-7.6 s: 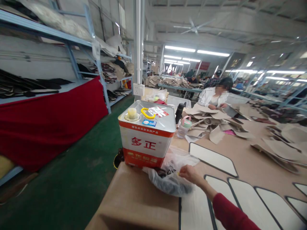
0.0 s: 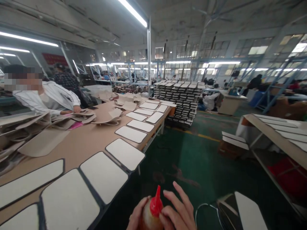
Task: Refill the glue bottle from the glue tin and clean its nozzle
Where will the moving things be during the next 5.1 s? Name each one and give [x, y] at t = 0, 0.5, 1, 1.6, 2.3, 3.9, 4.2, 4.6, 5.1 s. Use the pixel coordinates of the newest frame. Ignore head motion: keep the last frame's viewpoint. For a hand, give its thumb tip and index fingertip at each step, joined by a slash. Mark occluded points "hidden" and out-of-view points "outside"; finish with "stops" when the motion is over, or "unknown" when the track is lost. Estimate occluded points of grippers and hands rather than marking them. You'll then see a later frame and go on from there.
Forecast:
translucent squeeze bottle of amber glue: hidden hidden [187, 117] [191, 102] [186, 101] [169, 127] stops
red pointed nozzle cap: [156, 203] [179, 132] [185, 113] [191, 99] [185, 97] [168, 125] stops

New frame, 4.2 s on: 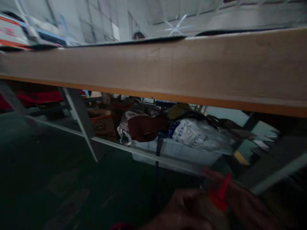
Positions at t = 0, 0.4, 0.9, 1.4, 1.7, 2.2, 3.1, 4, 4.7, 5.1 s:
translucent squeeze bottle of amber glue: [210, 215] [212, 229] [202, 218] [196, 196] [198, 196] [200, 197] [205, 203] [202, 195] [196, 192] [202, 199]
red pointed nozzle cap: [221, 194] [224, 206] [217, 195] [212, 186] [213, 186] [217, 187] [225, 194] [218, 185] [202, 169] [220, 186]
left hand: outside/[214, 204] outside/[220, 213] [208, 225]/[212, 202] [209, 208]/[196, 180] [212, 210]/[199, 182] [216, 210]/[202, 183] [221, 218]/[207, 187] [214, 206]/[202, 179] [204, 190]/[193, 171] [219, 213]/[205, 184]
right hand: [239, 200]/[217, 179] [241, 223]/[218, 196] [219, 200]/[208, 192] [208, 188]/[206, 180] [214, 192]/[223, 171] [220, 193]/[239, 180] [234, 203]/[258, 192] [232, 202]/[232, 206] [232, 211]/[231, 214] [228, 202]/[223, 194]

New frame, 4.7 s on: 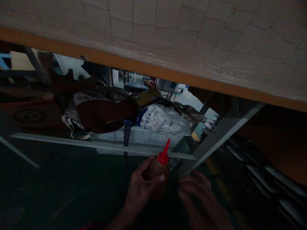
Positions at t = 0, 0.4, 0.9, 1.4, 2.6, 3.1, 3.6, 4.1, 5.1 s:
translucent squeeze bottle of amber glue: [157, 178] [162, 182] [163, 181] [159, 186] outside [163, 183] [155, 182] [170, 224] [161, 179]
red pointed nozzle cap: [164, 154] [177, 167] [178, 167] [164, 155] [189, 202] [179, 173] [165, 158] [187, 192] [173, 167]
left hand: [164, 174]/[157, 157] [175, 191]/[166, 168] [171, 188]/[164, 166] [164, 180]/[162, 160] outside/[182, 207] [168, 193]/[164, 169] [162, 180]/[159, 161] [173, 220]/[183, 203] [172, 191]/[166, 169]
right hand: [184, 189]/[182, 193] [182, 180]/[178, 175] [186, 180]/[177, 178] [194, 187]/[189, 186] [192, 220]/[178, 197] [171, 177]/[171, 168] [194, 181]/[190, 161] [192, 199]/[179, 188] [173, 173]/[171, 164]

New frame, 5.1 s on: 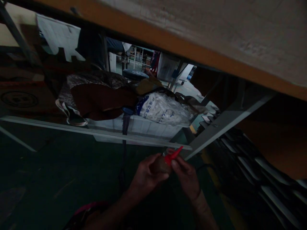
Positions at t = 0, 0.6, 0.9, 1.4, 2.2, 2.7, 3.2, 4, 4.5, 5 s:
translucent squeeze bottle of amber glue: [160, 166] [165, 177] [161, 169] [152, 163] [169, 187] [168, 179] [166, 178] [169, 186] [163, 171] [162, 171]
red pointed nozzle cap: [172, 156] [177, 160] [173, 156] [157, 140] [172, 158] [177, 158] [172, 153] [178, 161] [175, 156] [172, 154]
left hand: [170, 178]/[164, 158] [174, 181]/[168, 159] [169, 173]/[163, 155] [159, 157]/[155, 146] [167, 182]/[171, 163] [175, 180]/[171, 158] [172, 175]/[168, 156] [175, 185]/[174, 161] [172, 176]/[165, 156] [170, 172]/[164, 155]
right hand: [173, 161]/[171, 153] [186, 165]/[191, 159] [183, 162]/[177, 161] [196, 165]/[191, 167] [188, 172]/[185, 167] [188, 168]/[182, 167] [192, 166]/[189, 165] [182, 169]/[194, 149] [181, 164]/[183, 164] [183, 164]/[177, 162]

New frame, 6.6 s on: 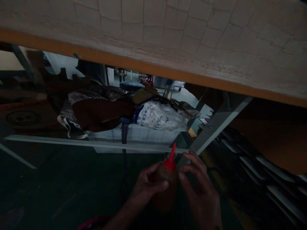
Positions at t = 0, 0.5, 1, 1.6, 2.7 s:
translucent squeeze bottle of amber glue: [165, 189] [159, 178] [168, 197] [169, 184] [159, 183]
red pointed nozzle cap: [171, 160] [170, 161] [177, 170] [179, 171] [164, 154]
left hand: [169, 184]/[170, 164] [169, 182]/[162, 161] [172, 194]/[175, 174] [175, 190]/[169, 167] [164, 174]/[163, 161]
right hand: [181, 172]/[180, 173] [174, 173]/[190, 153] [188, 170]/[190, 164] [186, 166]/[186, 165] [192, 168]/[189, 170]

